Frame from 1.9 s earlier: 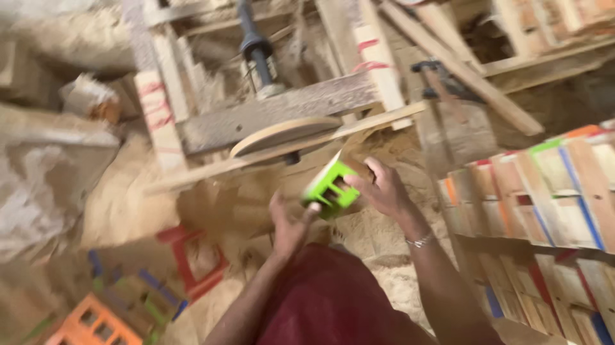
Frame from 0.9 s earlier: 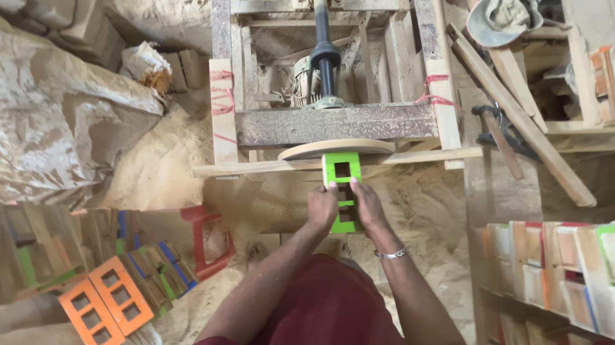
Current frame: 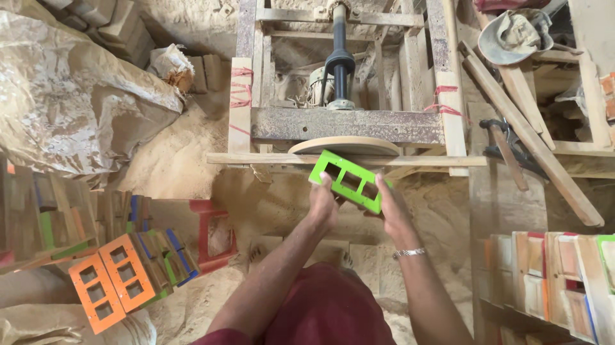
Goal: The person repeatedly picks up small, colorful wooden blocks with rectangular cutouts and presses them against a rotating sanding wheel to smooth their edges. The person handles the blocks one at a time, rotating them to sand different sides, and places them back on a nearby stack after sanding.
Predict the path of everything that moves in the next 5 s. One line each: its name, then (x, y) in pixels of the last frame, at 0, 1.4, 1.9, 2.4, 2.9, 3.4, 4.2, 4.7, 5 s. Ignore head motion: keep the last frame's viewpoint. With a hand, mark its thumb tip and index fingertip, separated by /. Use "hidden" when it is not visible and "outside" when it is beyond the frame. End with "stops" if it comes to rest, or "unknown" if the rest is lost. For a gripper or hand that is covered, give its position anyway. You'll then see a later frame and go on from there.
green wooden block with three cutouts: (349, 182) (326, 191) (355, 205) (352, 189) (338, 217) (326, 193) outside outside outside
left hand: (324, 173)/(334, 170) (302, 188)/(314, 192) (329, 201)/(332, 194) (332, 173)/(341, 172) (338, 203)/(341, 203) (304, 197)/(316, 200) outside outside (421, 305)/(413, 298)
right hand: (379, 178)/(366, 182) (355, 170)/(344, 175) (381, 197)/(371, 197) (378, 190)/(368, 192) (360, 190)/(348, 186) (347, 171)/(337, 180) outside outside outside

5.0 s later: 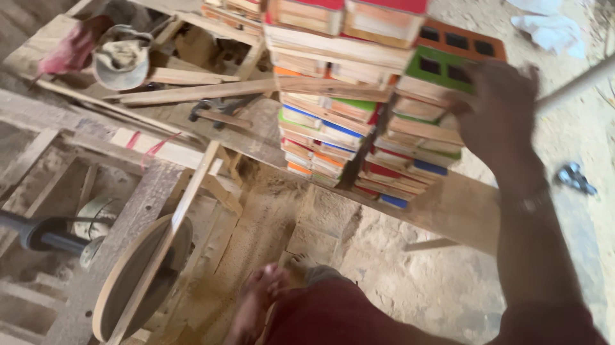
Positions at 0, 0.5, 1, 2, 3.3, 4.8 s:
orange wooden block with three cutouts: outside outside outside outside (152, 316) outside
left hand: (275, 274)/(277, 270) outside outside outside (185, 302)/(161, 313) outside/(133, 342)
right hand: (448, 101)/(466, 77) (236, 333)/(225, 312) outside (162, 303)/(166, 307) (168, 275)/(178, 260) (146, 301)/(163, 304)

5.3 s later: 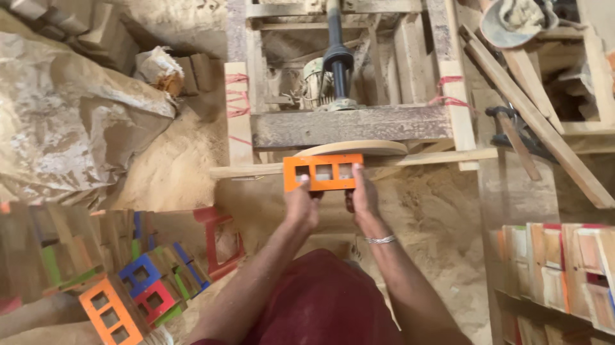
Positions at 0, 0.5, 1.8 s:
orange wooden block with three cutouts: (324, 172) (379, 176) (353, 184)
left hand: (305, 176)/(304, 169) (357, 183)/(349, 185) (342, 174)/(344, 187)
right hand: (357, 165)/(349, 182) (412, 174)/(403, 189) (365, 165)/(353, 171)

